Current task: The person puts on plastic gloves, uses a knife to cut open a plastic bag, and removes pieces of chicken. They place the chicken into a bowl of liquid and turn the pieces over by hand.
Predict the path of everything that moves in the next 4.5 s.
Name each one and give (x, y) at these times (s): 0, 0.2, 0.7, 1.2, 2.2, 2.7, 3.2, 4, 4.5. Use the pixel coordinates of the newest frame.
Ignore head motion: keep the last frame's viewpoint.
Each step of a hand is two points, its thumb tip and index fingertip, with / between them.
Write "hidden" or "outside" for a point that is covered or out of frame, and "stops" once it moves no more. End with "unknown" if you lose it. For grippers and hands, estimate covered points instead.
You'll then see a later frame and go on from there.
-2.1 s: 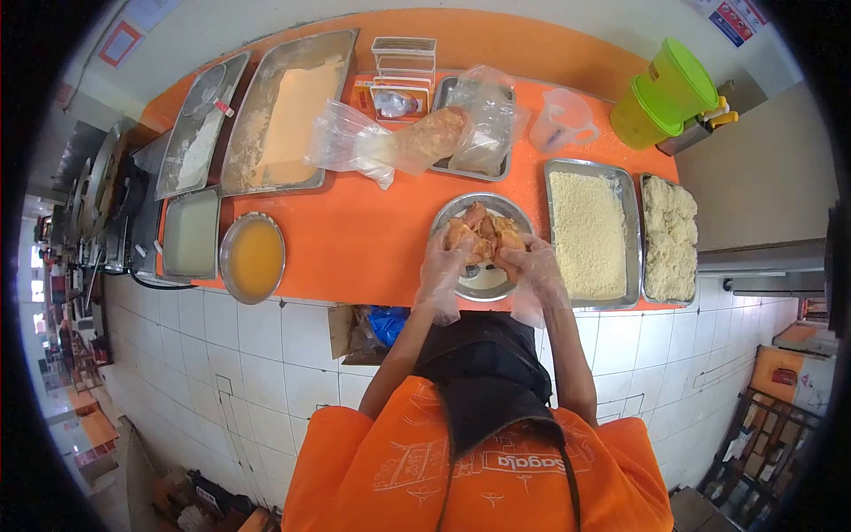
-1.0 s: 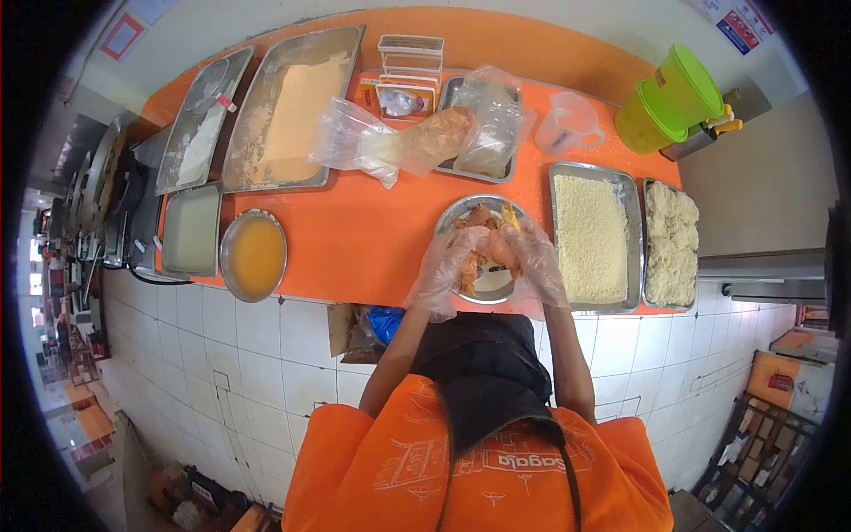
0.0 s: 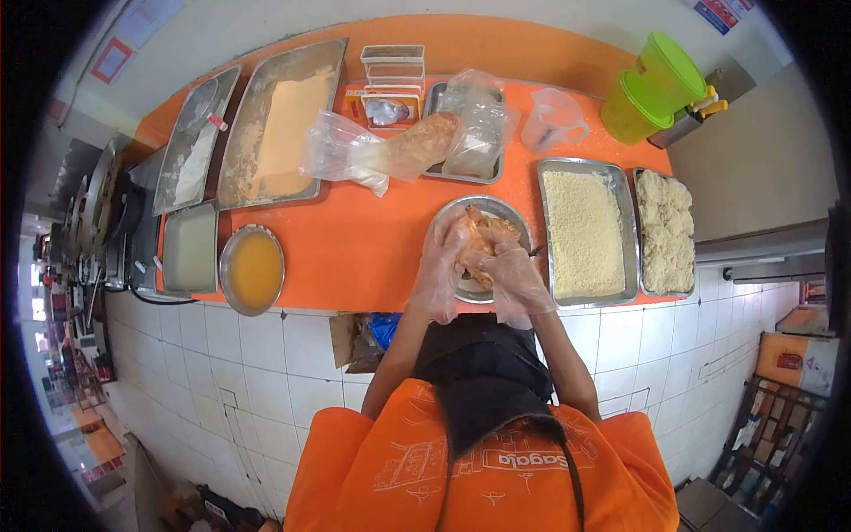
left hand: (465, 229)/(463, 214) (478, 258)/(476, 232) (454, 263)/(459, 260) (461, 247)/(461, 245) (479, 239)/(471, 228) (462, 232)/(468, 226) (466, 231)/(476, 229) (396, 180)/(406, 194) (393, 156)/(398, 158)
right hand: (469, 252)/(469, 244) (491, 260)/(490, 249) (515, 262)/(508, 260) (493, 231)/(498, 223) (482, 239)/(478, 223) (493, 237)/(481, 231) (489, 243)/(484, 237) (491, 232)/(490, 233) (425, 173)/(423, 154)

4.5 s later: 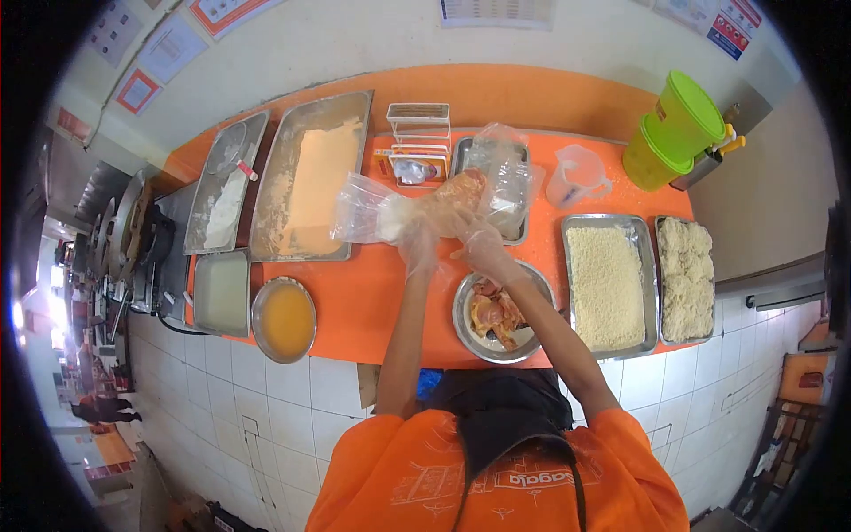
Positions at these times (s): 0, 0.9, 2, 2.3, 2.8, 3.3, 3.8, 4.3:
clear plastic bag of chicken: (451, 203) (465, 173) (470, 135) (488, 160) (492, 179) (488, 183) (484, 188) (486, 179)
left hand: (421, 220)/(427, 221) (445, 169)/(430, 164) (480, 90)/(482, 87) (497, 111)/(497, 111) (525, 134)/(534, 131) (482, 176)/(483, 165) (478, 170)/(470, 172) (481, 155)/(478, 158)
right hand: (453, 240)/(451, 222) (481, 156)/(482, 160) (487, 225)/(486, 214) (491, 234)/(490, 229) (483, 182)/(488, 178) (480, 184)/(477, 181) (466, 195)/(468, 187) (481, 181)/(476, 171)

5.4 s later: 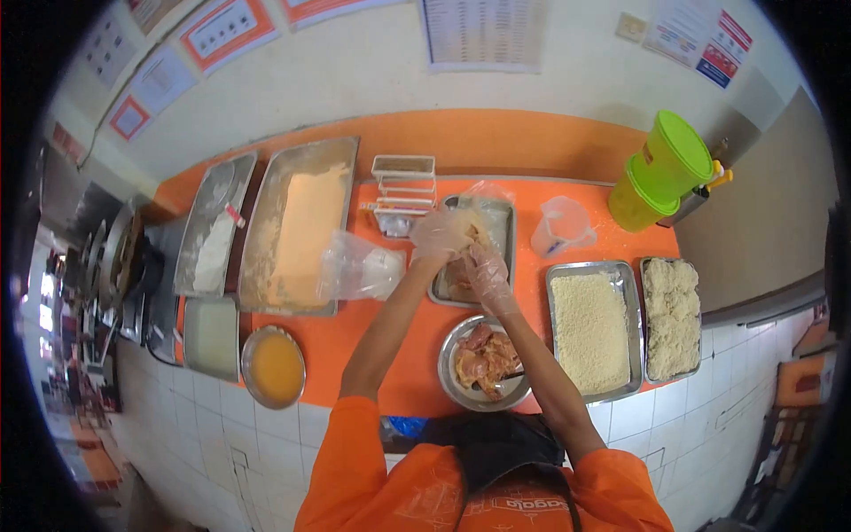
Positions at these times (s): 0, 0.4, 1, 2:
clear plastic bag of chicken: (467, 249) (469, 256) (466, 262) (466, 270)
left hand: (463, 229)/(451, 214) (474, 222)/(467, 216) (470, 201)/(458, 205) (476, 245)/(478, 235)
right hand: (466, 254)/(469, 246) (461, 269)/(463, 263) (459, 274)/(460, 270) (463, 253)/(457, 245)

